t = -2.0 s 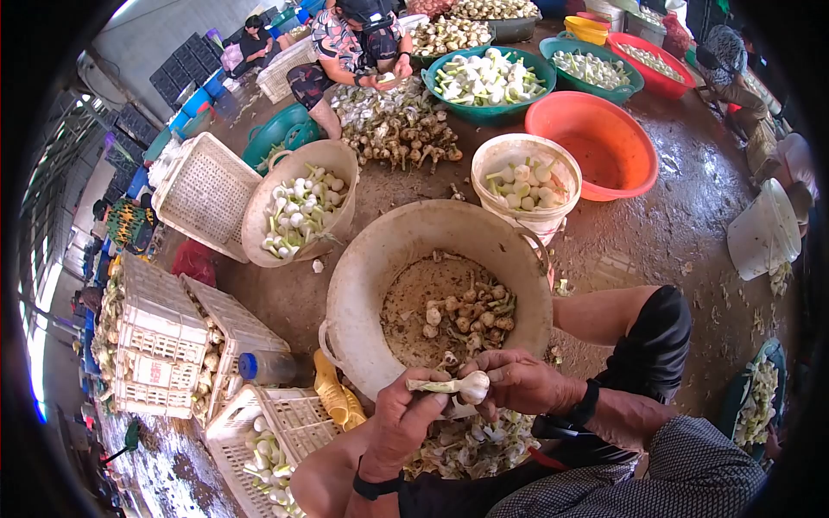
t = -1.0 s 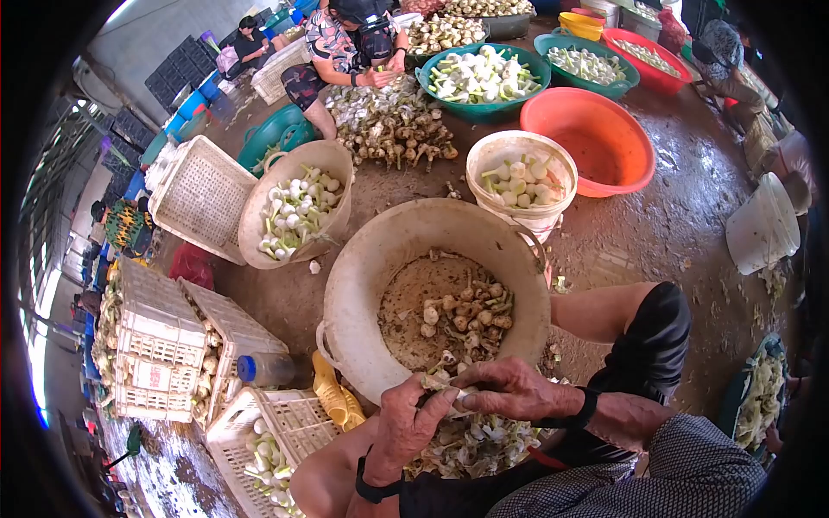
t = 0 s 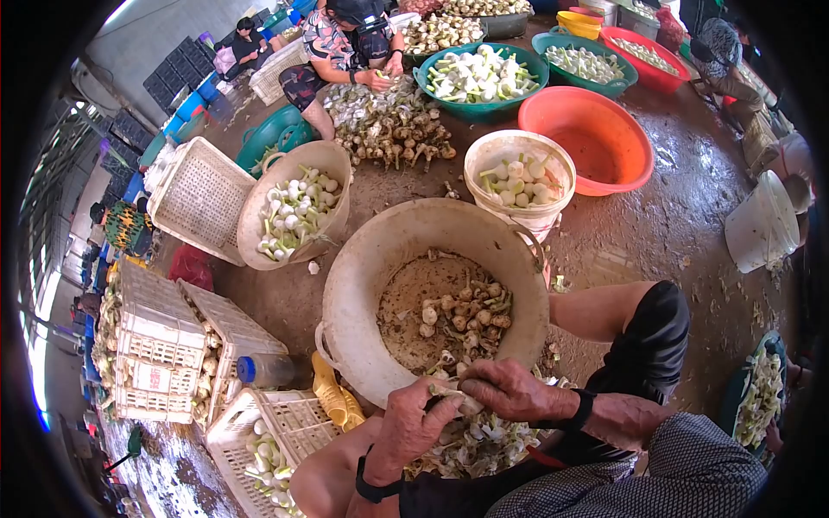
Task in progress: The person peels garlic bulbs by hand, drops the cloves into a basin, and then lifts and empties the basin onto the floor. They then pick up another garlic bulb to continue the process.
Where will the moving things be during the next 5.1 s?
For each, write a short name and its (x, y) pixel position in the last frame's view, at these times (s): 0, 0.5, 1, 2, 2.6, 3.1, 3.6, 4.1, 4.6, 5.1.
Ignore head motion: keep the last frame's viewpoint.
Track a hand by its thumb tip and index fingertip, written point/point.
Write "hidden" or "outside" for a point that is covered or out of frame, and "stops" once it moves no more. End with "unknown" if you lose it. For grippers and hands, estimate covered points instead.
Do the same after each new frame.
white garlic bulb with stem: (464, 401) (461, 403) (461, 397) (464, 402) (466, 401) (465, 396) (458, 413) (442, 400) (452, 397) (466, 411)
left hand: (460, 399)/(452, 391) (455, 394)/(448, 388) (470, 405)/(448, 393) (475, 417)/(458, 394) (474, 419)/(465, 392) (472, 403)/(461, 384) (445, 388)/(447, 385) (407, 381)/(413, 373) (434, 392)/(434, 385) (445, 407)/(450, 396)
right hand: (468, 389)/(464, 384) (468, 391)/(462, 386) (468, 391)/(467, 386) (473, 388)/(467, 375) (483, 381)/(476, 378) (478, 383)/(476, 384) (483, 406)/(475, 402) (462, 412)/(459, 414) (464, 383)/(447, 392) (465, 385)/(456, 415)

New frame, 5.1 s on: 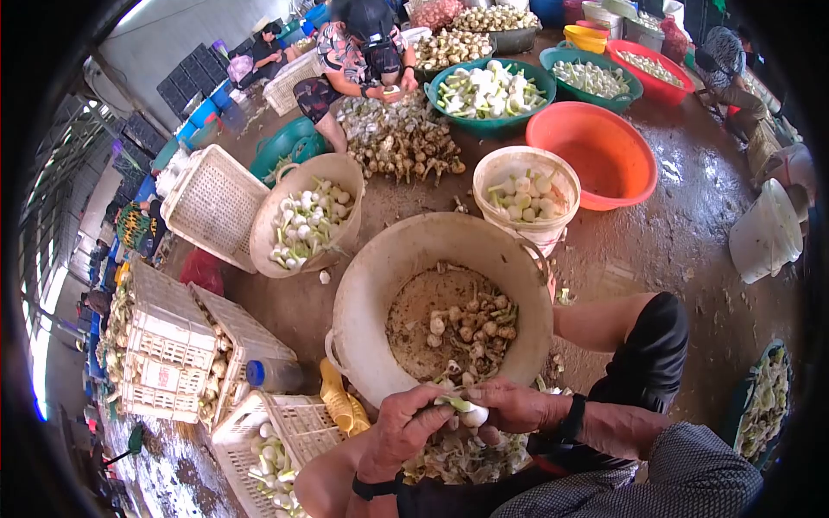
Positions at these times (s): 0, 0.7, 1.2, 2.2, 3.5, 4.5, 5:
white garlic bulb with stem: (470, 413) (455, 396) (485, 375) (463, 392) (463, 386) (467, 412) (446, 393)
left hand: (450, 408)/(455, 399) (445, 389)/(447, 390) (344, 366)/(352, 360) (450, 393)/(448, 381) (413, 372)/(416, 371) (465, 419)/(470, 396) (453, 412)/(443, 376)
right hand: (470, 389)/(460, 418) (472, 381)/(470, 378) (501, 341)/(489, 351) (475, 392)/(467, 378) (488, 379)/(485, 383) (501, 333)/(493, 349) (471, 408)/(462, 407)

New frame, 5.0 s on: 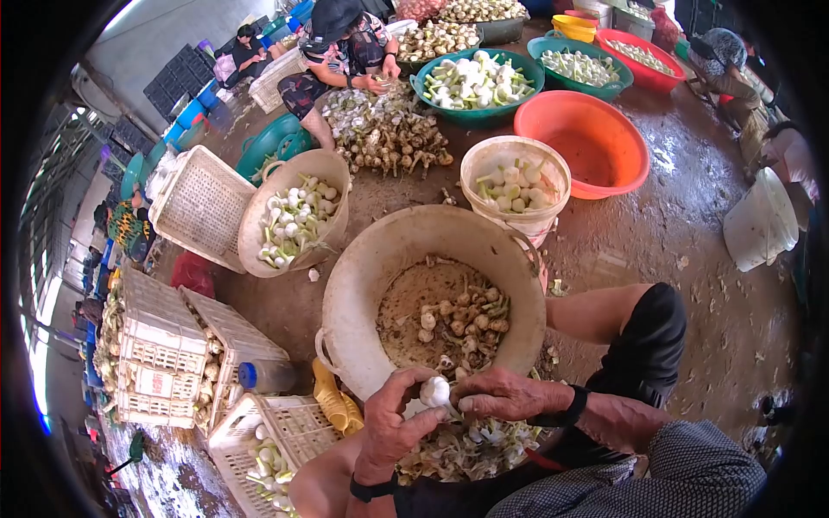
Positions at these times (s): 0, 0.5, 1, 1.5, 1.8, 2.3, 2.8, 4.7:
white garlic bulb with stem: (435, 392) (501, 236) hidden hidden hidden hidden hidden hidden
left hand: (443, 412)/(432, 376) (393, 396)/(383, 363) (260, 423)/(268, 378) (244, 426)/(261, 387) (245, 428)/(263, 389) (264, 420)/(283, 383) (276, 421)/(297, 385) (254, 444)/(260, 419)
right hand: (462, 407)/(453, 406) (500, 269)/(488, 279) (473, 347)/(479, 352) (478, 370)/(476, 363) (479, 363)/(476, 358) (478, 383)/(476, 379) (455, 388)/(458, 383) (420, 225)/(424, 214)

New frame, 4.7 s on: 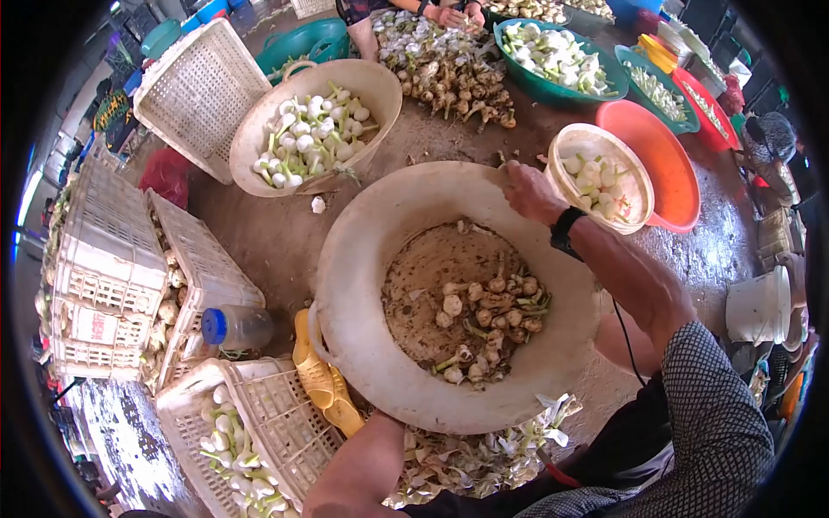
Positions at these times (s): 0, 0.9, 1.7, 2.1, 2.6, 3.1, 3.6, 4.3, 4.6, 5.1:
large beige basin with handles: (456, 297) (427, 256) (535, 336) (542, 328) (495, 307) (453, 304) (542, 250) hidden hidden (780, 139)
left hand: outside outside (361, 481)/(404, 388) (414, 466)/(382, 385) (388, 489)/(328, 377) (309, 512)/(268, 415) outside/(410, 513) unknown
right hand: (501, 190)/(508, 178) (539, 276)/(563, 264) (603, 416)/(620, 412) (632, 410)/(649, 403) (628, 396)/(656, 386) (624, 354)/(658, 309) (646, 305)/(686, 235) (769, 264)/(757, 231) (780, 280)/(778, 263) (765, 259)/(761, 248)

